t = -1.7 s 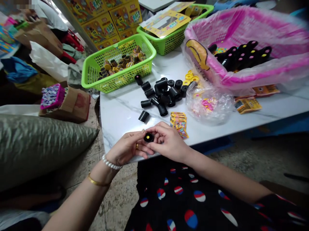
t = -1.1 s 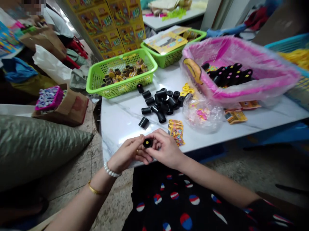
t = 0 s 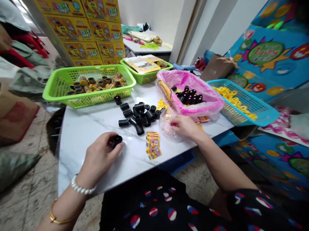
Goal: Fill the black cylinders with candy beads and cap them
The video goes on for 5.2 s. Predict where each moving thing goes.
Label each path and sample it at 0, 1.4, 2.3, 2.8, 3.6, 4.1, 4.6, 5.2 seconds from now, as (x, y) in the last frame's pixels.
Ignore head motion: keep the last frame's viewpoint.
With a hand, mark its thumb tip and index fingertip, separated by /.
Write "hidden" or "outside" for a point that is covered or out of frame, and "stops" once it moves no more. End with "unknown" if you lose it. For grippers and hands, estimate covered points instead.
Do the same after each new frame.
black plastic cylinder: (115, 141) (117, 157) (123, 157) (121, 157) (126, 154) (128, 152) (154, 127) hidden
left hand: (123, 144)/(119, 138) (128, 168)/(122, 157) (126, 161)/(126, 151) (127, 153)/(132, 153) (127, 152)/(128, 151) (131, 150)/(128, 151) (124, 150)/(125, 150) (134, 134)/(141, 126)
right hand: (174, 126)/(171, 128) (126, 160)/(131, 165) (122, 155)/(128, 152) (122, 151)/(127, 150) (127, 161)/(122, 149) (128, 160)/(123, 146) (150, 132)/(148, 123) (174, 127)/(172, 127)

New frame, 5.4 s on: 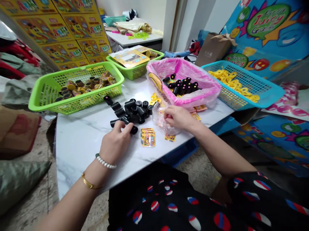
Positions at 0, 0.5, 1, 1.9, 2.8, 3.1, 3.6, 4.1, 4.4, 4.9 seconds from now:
black plastic cylinder: (132, 129) (119, 165) (112, 170) (117, 165) (117, 163) (118, 163) (118, 165) (115, 165) (114, 168) (159, 84)
left hand: (128, 134)/(132, 126) (120, 171)/(119, 159) (110, 175)/(113, 163) (117, 163)/(125, 160) (118, 164)/(123, 159) (118, 163)/(121, 161) (117, 163)/(121, 163) (116, 171)/(122, 163) (113, 174)/(119, 168) (111, 145)/(107, 134)
right hand: (167, 118)/(165, 120) (125, 169)/(132, 163) (112, 173)/(113, 167) (114, 170)/(114, 153) (124, 165)/(114, 158) (125, 163)/(114, 160) (123, 170)/(112, 160) (117, 161)/(114, 159) (110, 170)/(110, 163) (158, 94)/(159, 86)

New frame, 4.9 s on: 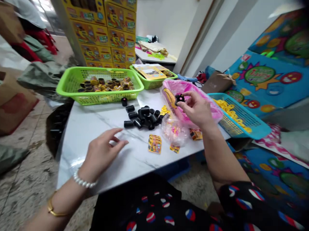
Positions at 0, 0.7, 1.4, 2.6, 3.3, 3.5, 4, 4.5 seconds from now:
black plastic cylinder: (129, 124) (119, 149) (120, 168) (123, 167) (124, 166) (123, 167) (122, 164) (126, 166)
left hand: (127, 142)/(123, 132) (119, 153)/(119, 147) (109, 170)/(122, 155) (122, 170)/(123, 158) (121, 171)/(123, 158) (120, 172)/(123, 159) (126, 164)/(130, 160) (127, 165)/(130, 161)
right hand: (178, 107)/(180, 101) (175, 128)/(172, 129) (128, 157)/(123, 157) (128, 167)/(119, 164) (124, 163)/(126, 162) (120, 163)/(125, 162) (122, 159)/(124, 154) (127, 172)/(121, 157)

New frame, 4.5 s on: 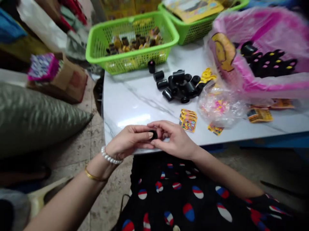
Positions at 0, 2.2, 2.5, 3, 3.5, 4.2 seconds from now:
black plastic cylinder: (168, 95) hidden (163, 108) (156, 105) (156, 104) (148, 98)

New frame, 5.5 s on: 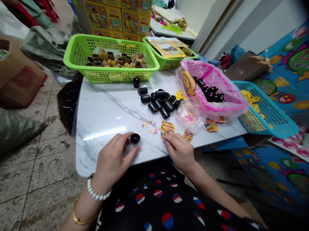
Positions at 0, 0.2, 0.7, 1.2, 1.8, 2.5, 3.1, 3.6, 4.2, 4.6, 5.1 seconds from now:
black plastic cylinder: (134, 139) (134, 138) (134, 138) (137, 143) (138, 147) (136, 147) (142, 135) (134, 144) (139, 145) (137, 145) (136, 143)
left hand: (137, 147)/(134, 135) (137, 147)/(134, 134) (138, 146)/(135, 133) (139, 149)/(138, 139) (138, 152)/(138, 142) (138, 151)/(137, 144) (143, 141)/(140, 136) (137, 147)/(138, 135) (140, 148)/(141, 141) (140, 147)/(140, 142) (131, 151)/(143, 148)
right hand: (167, 141)/(162, 138) (169, 140)/(163, 138) (190, 140)/(186, 137) (159, 131)/(158, 133) (146, 144)/(144, 147) (139, 144)/(136, 145) (158, 139)/(155, 139) (156, 134)/(154, 134) (147, 141)/(147, 140) (141, 144)/(140, 144) (143, 143)/(141, 145)

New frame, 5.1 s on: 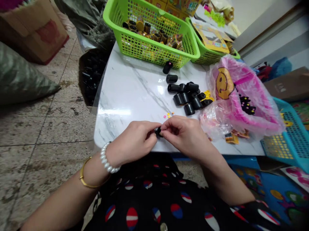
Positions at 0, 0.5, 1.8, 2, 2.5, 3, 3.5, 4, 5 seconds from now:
black plastic cylinder: (189, 109) (189, 109) (189, 109) (187, 108) (158, 123) (152, 127) (152, 129) (150, 130) (150, 131)
left hand: (152, 137)/(164, 138) (163, 134)/(163, 125) (174, 125)/(169, 119) (175, 127)/(174, 119) (160, 129)/(161, 119) (153, 133)/(156, 121) (152, 134)/(155, 123) (152, 134)/(154, 126) (151, 133)/(154, 127)
right hand: (164, 133)/(163, 134) (165, 139)/(164, 124) (213, 101)/(214, 105) (189, 112)/(192, 110) (173, 125)/(173, 121) (163, 132)/(162, 135) (163, 133)/(161, 132) (158, 129)/(156, 132) (156, 130)/(154, 130)

